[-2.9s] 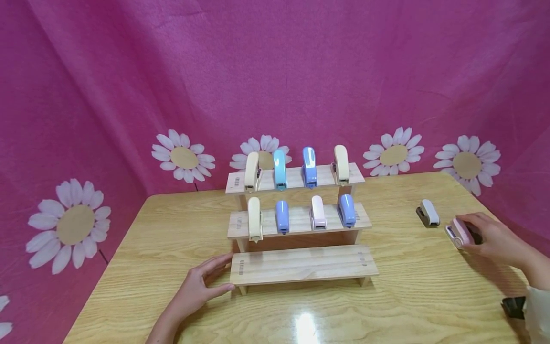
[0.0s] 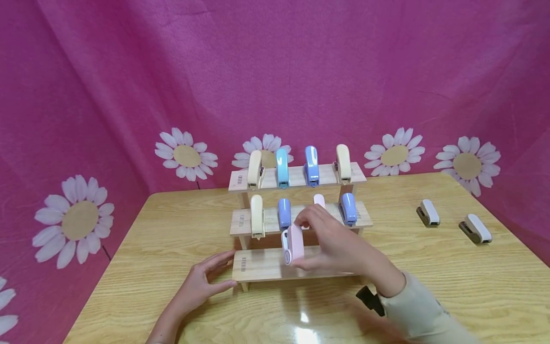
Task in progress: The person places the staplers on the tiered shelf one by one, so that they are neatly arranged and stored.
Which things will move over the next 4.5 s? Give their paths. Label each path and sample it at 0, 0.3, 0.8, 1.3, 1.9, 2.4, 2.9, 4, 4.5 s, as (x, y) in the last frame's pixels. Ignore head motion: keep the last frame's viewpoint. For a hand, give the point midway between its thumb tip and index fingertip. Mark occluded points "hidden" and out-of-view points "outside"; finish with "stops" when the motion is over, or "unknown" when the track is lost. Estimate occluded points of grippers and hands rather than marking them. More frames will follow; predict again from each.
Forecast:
pink stapler: (294, 246) (277, 255) (267, 263) stops
right hand: (296, 242) (280, 251) (269, 258) (266, 263) (263, 260) (278, 252) (327, 222) (413, 201) (423, 204)

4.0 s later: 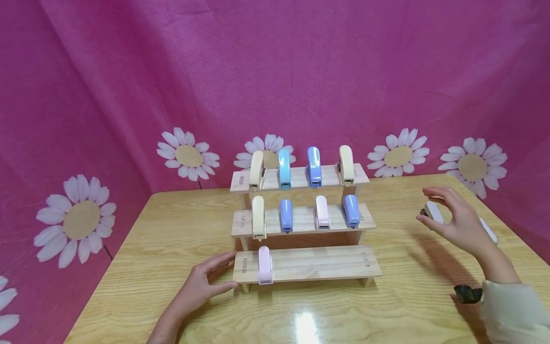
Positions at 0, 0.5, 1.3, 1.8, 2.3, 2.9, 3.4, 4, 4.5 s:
white and grey stapler: (433, 214) (433, 214) (431, 215) (432, 218) (425, 212) (408, 205) (380, 215) (334, 245) (320, 259)
right hand: (417, 203) (427, 206) (425, 212) (425, 215) (423, 212) (410, 207) (383, 213) (336, 241) (318, 254)

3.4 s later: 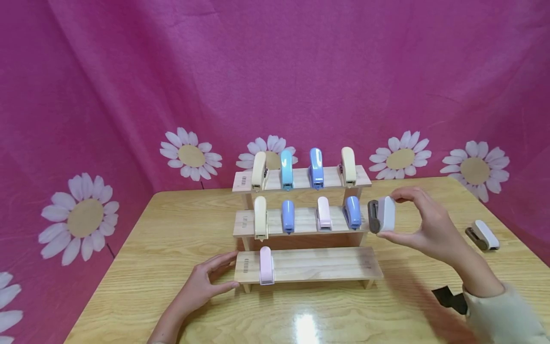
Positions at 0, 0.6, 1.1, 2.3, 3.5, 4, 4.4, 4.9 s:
white and grey stapler: (382, 216) (336, 246) (321, 260) (310, 262) stops
right hand: (385, 214) (338, 242) (320, 254) (308, 259) (396, 217) (442, 215) (464, 219) (475, 228)

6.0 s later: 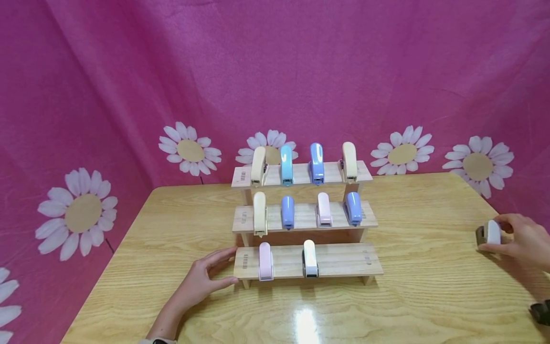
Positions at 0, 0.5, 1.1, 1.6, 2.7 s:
white and grey stapler: (489, 235) (479, 229) (442, 226) (410, 233) (357, 259)
right hand: (479, 234) (471, 226) (439, 227) (409, 233) (353, 253)

